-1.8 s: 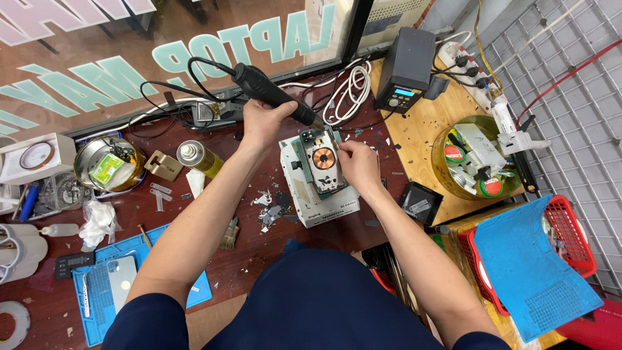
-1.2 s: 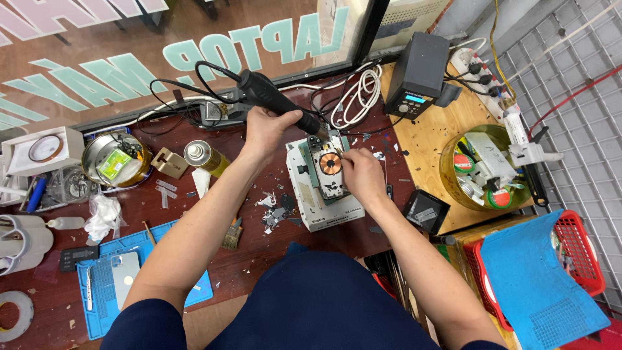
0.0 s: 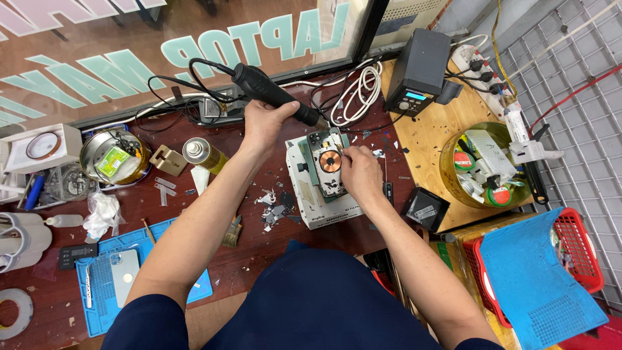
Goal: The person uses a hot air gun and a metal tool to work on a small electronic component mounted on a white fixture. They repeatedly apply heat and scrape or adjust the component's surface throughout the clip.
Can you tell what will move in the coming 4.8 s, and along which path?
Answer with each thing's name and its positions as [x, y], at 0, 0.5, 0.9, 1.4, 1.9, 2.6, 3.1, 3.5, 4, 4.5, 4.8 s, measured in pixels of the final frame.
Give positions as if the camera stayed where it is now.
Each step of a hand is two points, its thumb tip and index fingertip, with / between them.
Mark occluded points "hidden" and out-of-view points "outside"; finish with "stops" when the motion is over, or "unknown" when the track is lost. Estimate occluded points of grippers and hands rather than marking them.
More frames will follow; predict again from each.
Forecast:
left hand: [295, 105]/[289, 104] [294, 105]/[290, 105] [282, 103]/[277, 101] [296, 103]/[291, 100] [298, 104]/[293, 102] [299, 105]/[294, 102] [301, 103]/[296, 100] [304, 103]/[297, 98] [286, 100]/[279, 96] [291, 102]/[286, 99] [293, 103]/[287, 99]

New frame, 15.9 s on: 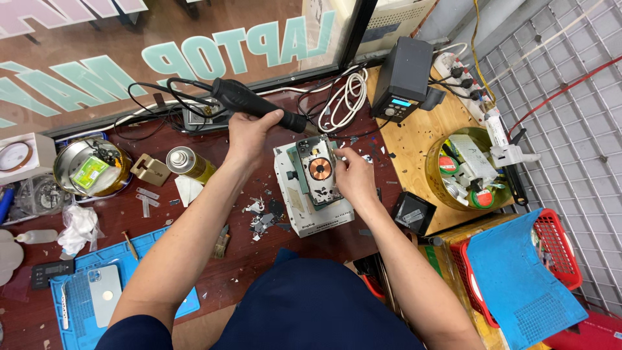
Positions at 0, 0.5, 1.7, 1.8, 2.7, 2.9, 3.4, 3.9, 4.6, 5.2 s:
black hot air gun: [259, 106] [261, 107] [253, 110] [251, 108] [233, 113] [206, 130] [217, 152] [216, 155] [214, 155] [213, 160]
thin metal scraping tool: [333, 155] [332, 153] [337, 144] [337, 149] [387, 144] [405, 153] [328, 124] [334, 122] [371, 168] [346, 128]
left hand: [278, 113]/[272, 111] [279, 114]/[274, 110] [272, 115]/[266, 111] [271, 114]/[265, 112] [252, 118]/[244, 110] [228, 137]/[218, 128] [238, 160]/[229, 154] [238, 162]/[228, 155] [235, 165]/[225, 161] [235, 170]/[225, 161]
right hand: [340, 161]/[336, 151] [338, 161]/[334, 153] [345, 154]/[341, 145] [344, 159]/[340, 149] [375, 144]/[371, 149] [393, 154]/[392, 163] [317, 137]/[318, 121] [322, 129]/[326, 120] [357, 168]/[356, 173] [332, 134]/[334, 136]

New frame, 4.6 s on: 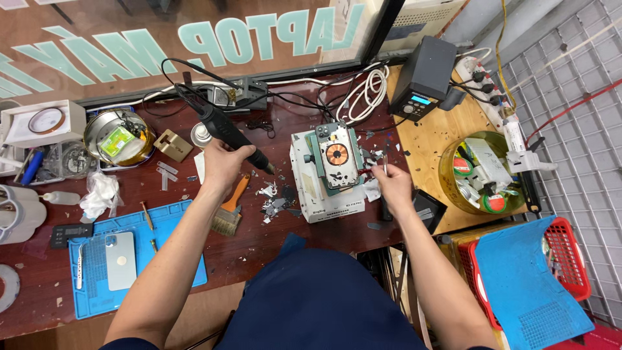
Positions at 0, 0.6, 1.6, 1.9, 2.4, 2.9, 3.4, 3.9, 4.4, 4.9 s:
black hot air gun: [233, 137] [232, 141] [243, 128] [249, 130] [270, 138] [278, 138] [288, 119] [309, 116] [314, 117] [316, 117]
thin metal scraping tool: [385, 164] [364, 122] [382, 159] [379, 153] [378, 172] [347, 179] [364, 172] [355, 170] stops
left hand: [253, 149]/[244, 144] [252, 153]/[244, 144] [262, 143]/[256, 129] [267, 144]/[261, 128] [283, 152]/[280, 136] [292, 153]/[289, 138] [305, 133]/[300, 125] [325, 128]/[318, 123] [330, 129]/[325, 121] [330, 128]/[326, 116]
right hand: [371, 163]/[369, 168] [349, 127]/[351, 129] [363, 162]/[367, 149] [358, 161]/[364, 158] [368, 174]/[378, 181] [347, 183]/[351, 165] [367, 187]/[369, 173] [353, 188]/[356, 172] stops

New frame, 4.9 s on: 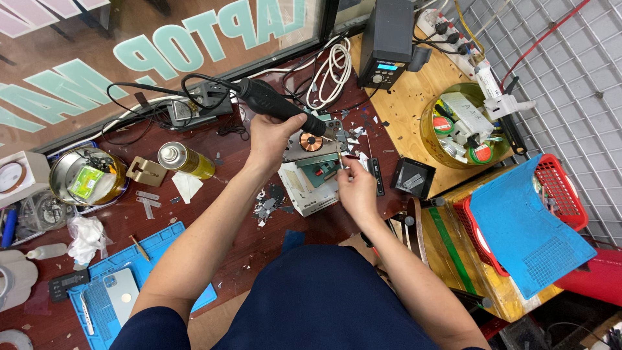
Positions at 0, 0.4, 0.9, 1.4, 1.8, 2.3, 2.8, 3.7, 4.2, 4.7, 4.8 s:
right hand: [341, 171]/[341, 158] [352, 172]/[353, 160] [351, 169]/[351, 158] [350, 171]/[349, 158] [345, 170]/[350, 156] [349, 169]/[348, 156] [349, 167]/[348, 155] [347, 166]/[346, 156] [349, 164]/[348, 153] stops

